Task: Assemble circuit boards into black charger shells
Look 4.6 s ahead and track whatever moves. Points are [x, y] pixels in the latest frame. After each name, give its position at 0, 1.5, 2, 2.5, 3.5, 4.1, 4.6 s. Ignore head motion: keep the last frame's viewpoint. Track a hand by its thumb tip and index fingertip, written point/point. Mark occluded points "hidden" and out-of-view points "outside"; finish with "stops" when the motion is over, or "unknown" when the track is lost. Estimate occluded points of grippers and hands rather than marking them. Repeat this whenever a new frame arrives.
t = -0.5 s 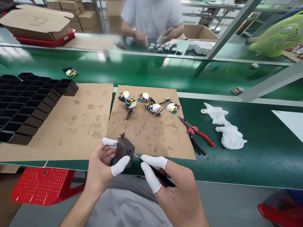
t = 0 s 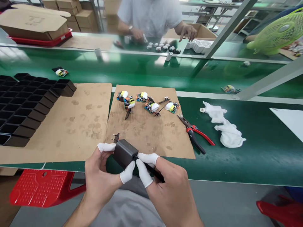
black charger shell with plug cap: [125, 154] [114, 147] [118, 142] [124, 135] [122, 136] [121, 136] [124, 135]
black tweezers: [152, 170] [169, 149] [169, 140] stops
left hand: [131, 159]/[118, 151] [119, 148]/[105, 141] [124, 145]/[110, 137] [123, 149]/[118, 139] [124, 144]/[119, 141] [127, 145]/[119, 142] [125, 147]/[123, 141]
right hand: [143, 162]/[135, 162] [160, 145]/[157, 138] [161, 138]/[161, 130] [127, 148]/[127, 133] [132, 146]/[127, 136] [131, 145]/[128, 134] [130, 145]/[127, 133]

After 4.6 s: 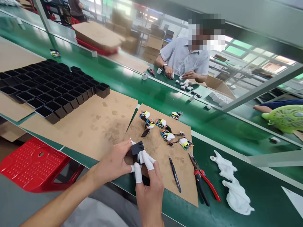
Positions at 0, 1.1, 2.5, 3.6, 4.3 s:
black charger shell with plug cap: [137, 152] [137, 158] [140, 156] [139, 157] [143, 159]
left hand: [135, 163]/[135, 157] [136, 162]/[131, 161] [131, 164]/[136, 158] [130, 165]/[133, 161] [138, 167]/[141, 163]
right hand: [140, 164]/[141, 151] [134, 155]/[137, 153] [143, 164]/[140, 157] [143, 167]/[138, 159] [153, 173]/[144, 166]

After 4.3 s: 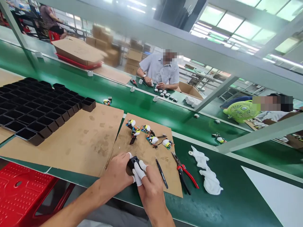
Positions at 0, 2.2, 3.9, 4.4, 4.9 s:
black charger shell with plug cap: [133, 164] [158, 165] [141, 109] [141, 109] [136, 106]
left hand: [128, 172]/[130, 167] [129, 167]/[129, 156] unknown
right hand: [141, 173]/[133, 169] [166, 166]/[160, 159] unknown

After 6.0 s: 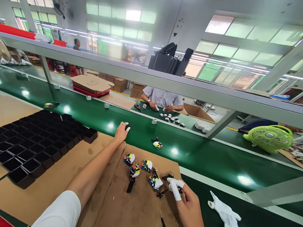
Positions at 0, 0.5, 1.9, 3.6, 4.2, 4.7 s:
black charger shell with plug cap: [127, 127] [121, 125] [96, 126] stops
empty black charger shell: hidden hidden [118, 156] [123, 195] [118, 205] [113, 214]
circuit board with white paste and black cap: [134, 171] [134, 171] [134, 171] [150, 202] [140, 195] [134, 187]
left hand: [130, 128]/[128, 124] [125, 127]/[122, 122] [121, 165]/[119, 154] [124, 208]/[128, 181] unknown
right hand: [169, 185]/[166, 181] [168, 186]/[166, 181] [151, 188]/[163, 205] [149, 200]/[151, 186] [139, 199]/[143, 197] [133, 196]/[132, 184]

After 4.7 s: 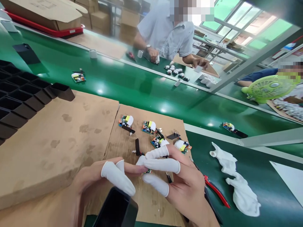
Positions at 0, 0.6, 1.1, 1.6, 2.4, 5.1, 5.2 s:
empty black charger shell: [117, 210] [119, 212] [120, 216] [123, 218] hidden [114, 153] [117, 161]
circuit board with white paste and black cap: [146, 165] [145, 166] [143, 165] [143, 165] hidden hidden [164, 166]
left hand: [121, 199]/[139, 179] [127, 185]/[142, 172] [125, 189]/[141, 175] [118, 200]/[137, 176] unknown
right hand: [144, 173]/[143, 164] [138, 178]/[140, 168] [139, 176]/[137, 171] [138, 175]/[139, 169] [156, 157]/[155, 160] unknown

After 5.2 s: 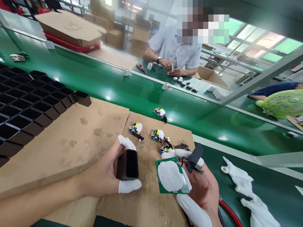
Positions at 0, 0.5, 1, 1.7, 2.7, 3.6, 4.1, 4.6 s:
empty black charger shell: [128, 165] [136, 174] [133, 175] [132, 175] [131, 173] [132, 173] [133, 176] [132, 172]
circuit board with white paste and black cap: [172, 176] [152, 185] [145, 183] [143, 182] [141, 179] [142, 183] [146, 183] [143, 179]
left hand: [139, 181]/[131, 156] [143, 185]/[142, 163] [143, 187]/[144, 165] [141, 184]/[143, 164] [139, 183]/[141, 165] [138, 179]/[140, 167] [138, 182]/[141, 170] [139, 181]/[141, 166]
right hand: [170, 197]/[174, 152] [144, 213]/[158, 166] [139, 208]/[149, 167] [136, 203]/[146, 167] [136, 196]/[143, 162] [140, 202]/[150, 161] [140, 206]/[151, 161] [140, 203]/[151, 164]

